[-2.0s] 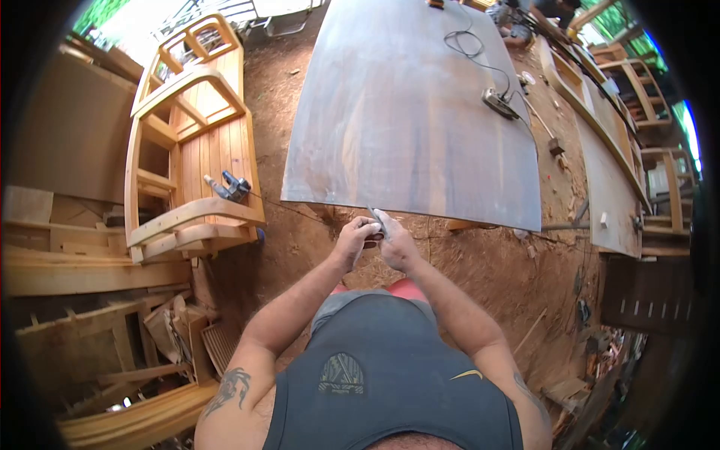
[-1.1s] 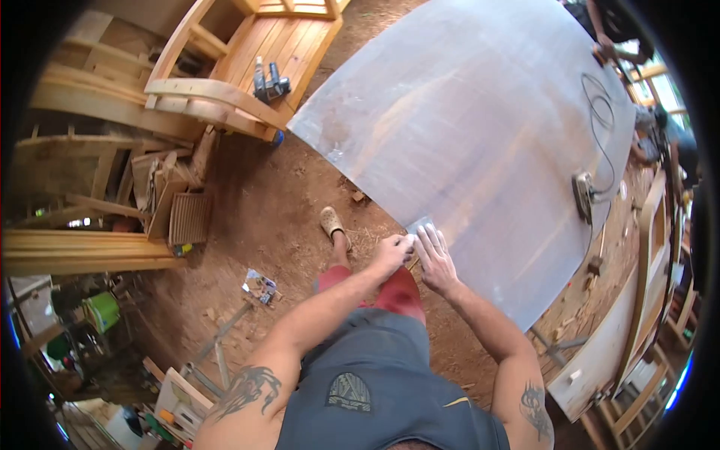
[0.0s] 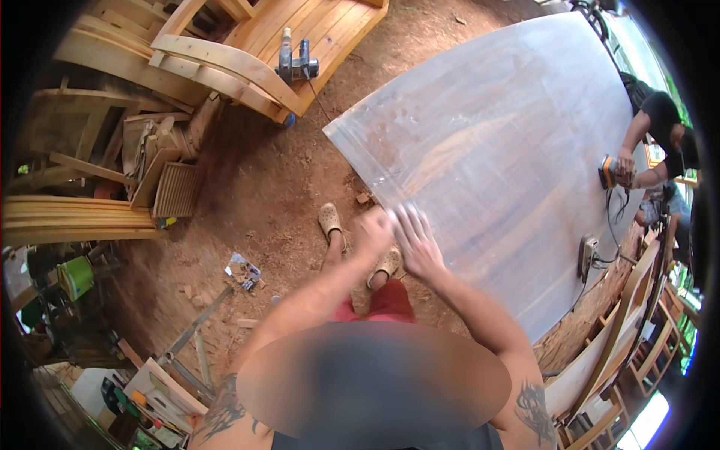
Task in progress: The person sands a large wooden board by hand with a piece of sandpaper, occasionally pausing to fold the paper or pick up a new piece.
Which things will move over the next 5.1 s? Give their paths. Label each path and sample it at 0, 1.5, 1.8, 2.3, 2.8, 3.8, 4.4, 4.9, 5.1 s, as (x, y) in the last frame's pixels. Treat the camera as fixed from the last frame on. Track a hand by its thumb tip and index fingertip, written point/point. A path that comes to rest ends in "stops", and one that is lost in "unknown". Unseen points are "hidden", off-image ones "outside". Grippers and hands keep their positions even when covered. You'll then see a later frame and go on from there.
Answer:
small gray folded sandpaper: (405, 216) (353, 130) (449, 229) (423, 186) (374, 101) (477, 202) (490, 207) (444, 115) (503, 196)
left hand: (388, 216)/(387, 224) (314, 167)/(326, 172) (325, 141)/(335, 149) (323, 141)/(332, 149) (324, 141)/(333, 152) stops
right hand: (407, 244)/(397, 215) (347, 156)/(348, 131) (436, 248)/(440, 222) (415, 211)/(415, 185) (367, 129)/(366, 102) (464, 223)/(469, 198) (476, 221)/(482, 198) (435, 137)/(437, 111) (489, 214)/(497, 191)

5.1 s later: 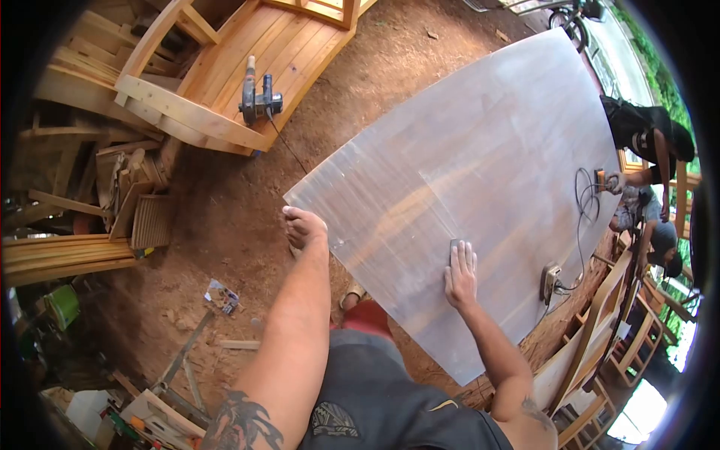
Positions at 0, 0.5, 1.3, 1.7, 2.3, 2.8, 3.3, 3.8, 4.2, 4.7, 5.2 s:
small gray folded sandpaper: (459, 249) (440, 192) (494, 245) (407, 104) (433, 115) (503, 234) (493, 184) (443, 87) (515, 223) (494, 167) (455, 78)
left hand: (284, 206)/(293, 213) (285, 205)/(294, 214) (318, 159)/(307, 158) (332, 151)/(320, 162) stops
right hand: (445, 265)/(454, 244) (425, 212)/(431, 191) (478, 253)/(490, 238) (394, 125)/(398, 103) (413, 132)/(419, 110) (489, 233)/(505, 225) (476, 194)/(489, 181) (426, 99)/(434, 83) (499, 214)/(516, 213) (477, 173)/(490, 162) (435, 86)/(447, 72)

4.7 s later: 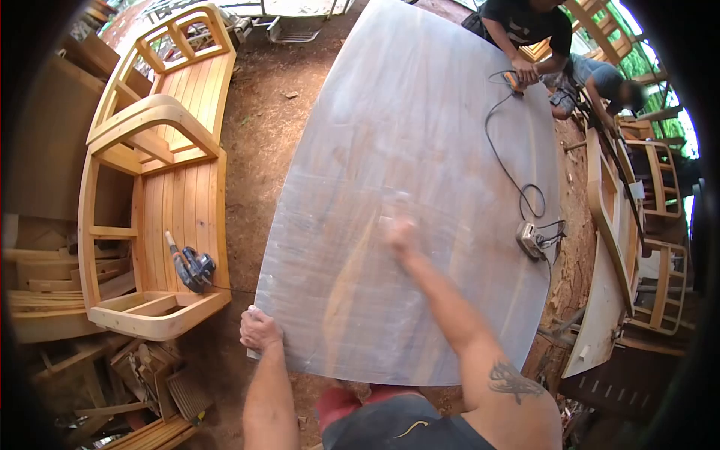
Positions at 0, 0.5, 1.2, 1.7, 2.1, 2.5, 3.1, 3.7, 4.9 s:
small gray folded sandpaper: (395, 204) (296, 166) (297, 156) (443, 206) (399, 174) (345, 155) (430, 184) (485, 196) (377, 131)
right hand: (383, 223)/(389, 202) (285, 190)/(287, 166) (292, 179)/(296, 157) (425, 201)/(439, 193) (389, 187)/(395, 176) (326, 174)/(327, 171) (415, 180)/(428, 172) (471, 188)/(485, 182) (368, 142)/(372, 125)

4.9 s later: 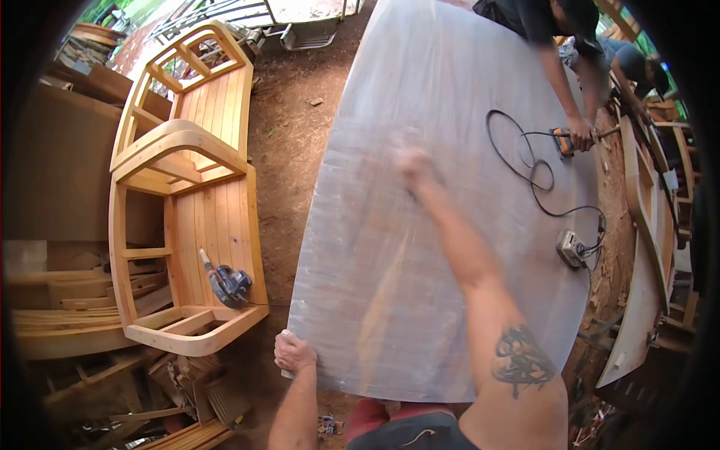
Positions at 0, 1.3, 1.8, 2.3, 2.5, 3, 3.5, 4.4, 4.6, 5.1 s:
small gray folded sandpaper: (405, 141) (344, 114) (449, 150) (511, 192) (476, 180) (525, 207) (365, 152) (471, 208) (528, 250) (437, 214)
right hand: (396, 153)/(400, 134) (322, 135)/(326, 122) (438, 150)/(446, 145) (495, 189)/(509, 177) (464, 172)/(478, 164) (507, 204)/(519, 194) (357, 173)/(351, 150) (457, 221)/(466, 201) (509, 236)/(524, 231) (426, 238)/(428, 223)

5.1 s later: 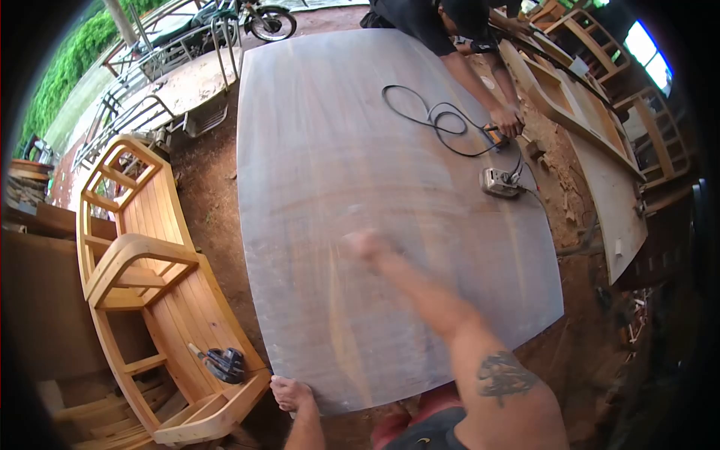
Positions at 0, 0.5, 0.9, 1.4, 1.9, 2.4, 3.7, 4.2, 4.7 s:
small gray folded sandpaper: (356, 222) (255, 269) (472, 230) (341, 245) (252, 247) (434, 224) (477, 247) (332, 296) (274, 320)
right hand: (355, 246)/(353, 234) (259, 289)/(248, 268) (444, 233)/(455, 221) (333, 265)/(329, 249) (249, 267)/(248, 246) (416, 228)/(429, 215) (447, 255)/(458, 238) (334, 312)/(326, 291) (286, 336)/(276, 315)

